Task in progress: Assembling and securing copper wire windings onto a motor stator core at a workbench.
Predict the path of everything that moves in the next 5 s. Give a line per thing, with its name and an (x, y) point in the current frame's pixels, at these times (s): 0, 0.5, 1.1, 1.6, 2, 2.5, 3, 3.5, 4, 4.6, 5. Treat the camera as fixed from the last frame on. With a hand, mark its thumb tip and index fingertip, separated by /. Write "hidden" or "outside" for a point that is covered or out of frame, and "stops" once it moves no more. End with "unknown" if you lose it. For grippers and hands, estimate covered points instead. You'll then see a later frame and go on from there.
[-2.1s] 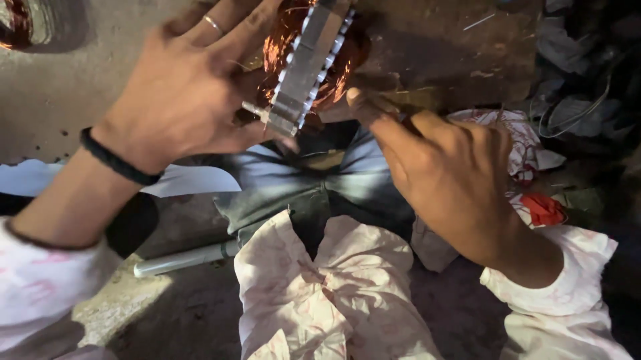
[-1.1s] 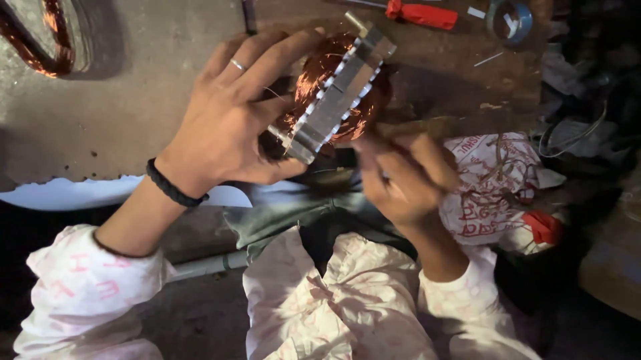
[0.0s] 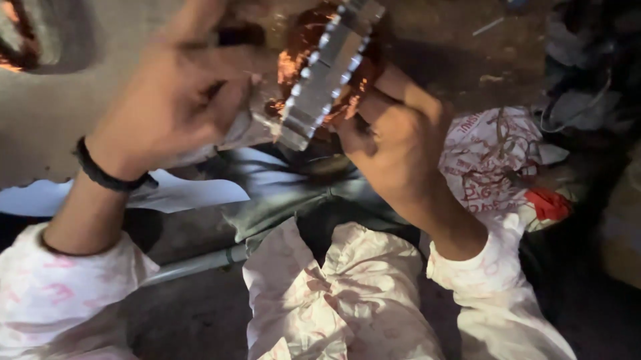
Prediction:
motor stator with copper windings: (329, 70) (320, 68) (323, 72) (323, 80) (321, 77) (331, 78) (331, 67) (333, 66) (335, 62) (342, 62) (343, 57)
small white insulation paper piece: hidden hidden hidden hidden hidden (422, 50) (418, 117) (415, 126) hidden hidden hidden
left hand: (245, 96)/(274, 71) (276, 82)/(287, 69) (271, 93)/(280, 78) (258, 142)/(271, 116) (296, 151)/(276, 98) (288, 136)/(268, 100) (298, 149)/(285, 88) (307, 139)/(282, 89) (311, 136)/(288, 85) (307, 140)/(289, 84) (302, 145)/(289, 84)
right hand: (340, 104)/(341, 86) (363, 88)/(368, 84) (355, 100)/(351, 79) (360, 121)/(360, 112) (427, 9)/outside (423, 83)/(425, 51) (420, 124)/(420, 114) (434, 130)/(425, 114) (364, 104)/(358, 90) (362, 98)/(356, 87) (353, 95)/(354, 73)

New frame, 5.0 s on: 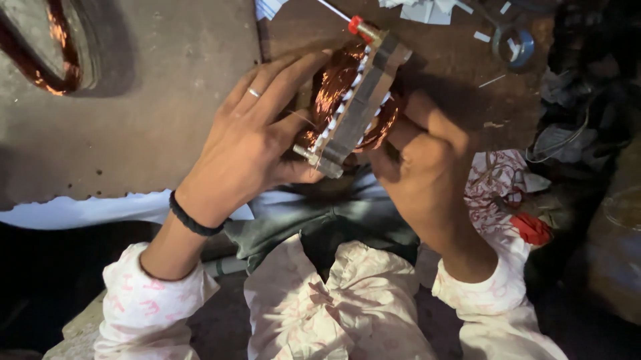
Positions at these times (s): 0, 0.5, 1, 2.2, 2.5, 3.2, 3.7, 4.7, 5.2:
motor stator with copper windings: (360, 100) (356, 102) (353, 100) (350, 91) (350, 90) (346, 88) (344, 91) (348, 95) (346, 98)
red-handled screwdriver: (358, 26) (358, 26) (358, 26) (358, 26) (358, 26) (358, 26) (358, 26) (358, 26) (485, 134)
left hand: (315, 176)/(307, 119) (317, 170)/(302, 127) (317, 171)/(306, 127) (336, 117)/(295, 41) (325, 105)/(310, 56) (306, 97)/(302, 62) (300, 97)/(295, 73) (310, 113)/(296, 81) (314, 104)/(303, 69)
right hand: (367, 134)/(371, 116) (363, 136)/(365, 128) (377, 134)/(378, 127) (368, 134)/(366, 126) (358, 132)/(357, 118) (361, 132)/(361, 114) (354, 134)/(353, 116) (402, 107)/(403, 87) (508, 152)/(495, 114)

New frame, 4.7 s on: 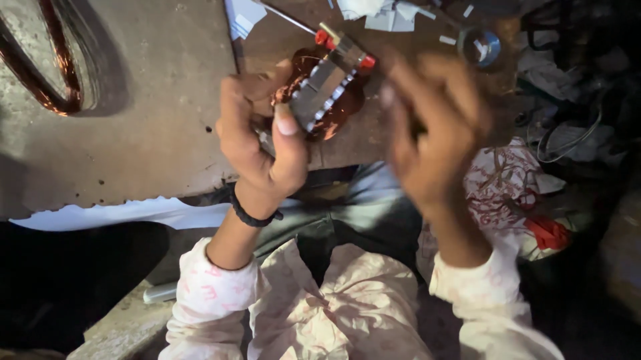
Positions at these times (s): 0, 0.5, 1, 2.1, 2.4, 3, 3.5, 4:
motor stator with copper windings: (320, 90) (318, 93) (319, 89) (337, 96) (325, 95) (316, 91) (311, 88) (330, 62)
red-handled screwdriver: (324, 38) (461, 119) hidden hidden (382, 174) (372, 70) stops
left hand: (284, 109)/(273, 82) (287, 101)/(278, 71) (289, 99)/(284, 69) (305, 112)/(297, 82) (291, 107)/(285, 84) (286, 105)/(279, 76) (274, 104)/(265, 81) (315, 47)/(316, 16)
right hand: (374, 98)/(370, 78) (485, 134)/(471, 99) (361, 157)/(355, 133) (368, 169)/(366, 160) (396, 186)/(390, 173) (343, 136)/(335, 126) (339, 131)/(331, 124) (363, 129)/(341, 109)

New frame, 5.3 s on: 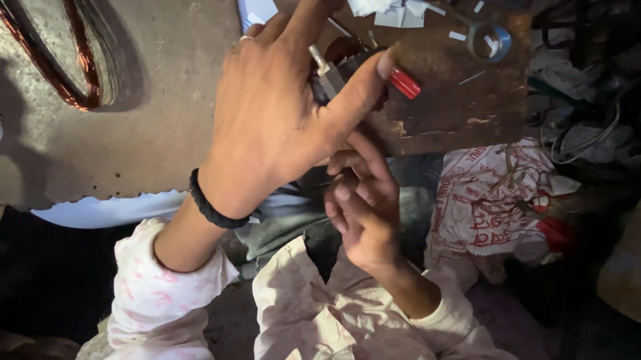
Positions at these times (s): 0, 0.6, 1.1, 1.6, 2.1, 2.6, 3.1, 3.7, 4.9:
motor stator with copper windings: (346, 75) (343, 81) (345, 80) (351, 84) (361, 84) (358, 91) (328, 118) (307, 120) (311, 124)
left hand: (374, 72)/(343, 13) (392, 72)/(358, 55) (386, 79)/(323, 83) (405, 97)/(327, 43) (406, 113)/(313, 84) (414, 125)/(311, 70) (362, 205)/(254, 132) (313, 193)/(254, 76) (296, 173)/(293, 135)
right hand: (340, 192)/(345, 132) (345, 138)/(332, 127) (350, 145)/(340, 138) (342, 142)/(339, 134) (339, 138)/(340, 128) (475, 338)/(462, 346) (362, 170)/(392, 107) (406, 96)/(405, 78) (364, 142)/(351, 136)

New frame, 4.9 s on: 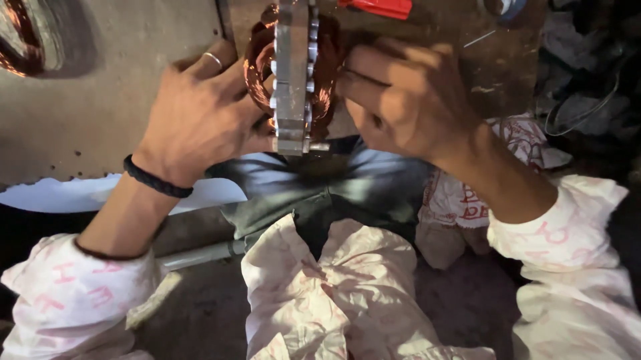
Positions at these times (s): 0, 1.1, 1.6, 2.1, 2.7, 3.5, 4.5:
left hand: (280, 133)/(274, 89) (243, 84)/(241, 47) (265, 89)/(255, 63) (266, 85)/(254, 77) (283, 70)/(286, 67) (290, 82)/(303, 58) (262, 78)/(266, 60)
right hand: (353, 88)/(338, 82) (325, 93)/(330, 57) (331, 83)/(318, 68) (332, 90)/(325, 70) (352, 110)/(331, 91) (350, 106)/(331, 90) (330, 89)/(335, 68)

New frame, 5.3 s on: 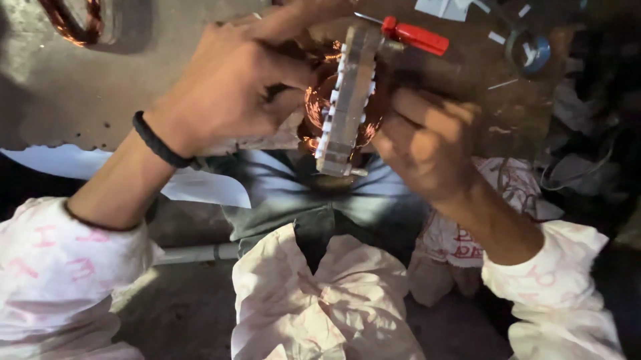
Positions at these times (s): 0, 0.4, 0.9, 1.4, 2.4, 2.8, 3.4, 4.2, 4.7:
motor stator with copper windings: (346, 100) (330, 91) (336, 106) (347, 82) (340, 86) (340, 88) (336, 91) (336, 86) (354, 91)
left hand: (292, 104)/(312, 93) (276, 115)/(286, 92) (297, 108)/(312, 92) (286, 103)/(279, 102) (303, 101)/(299, 80) (306, 104)/(293, 89) (313, 100)/(314, 81) (291, 123)/(313, 71) (292, 121)/(334, 76)
right hand: (375, 133)/(387, 137) (367, 120)/(372, 117) (358, 129)/(368, 126) (395, 125)/(385, 117) (377, 115)/(379, 93) (371, 122)/(375, 101) (370, 115)/(374, 107) (370, 115)/(370, 100) (372, 122)/(381, 112)

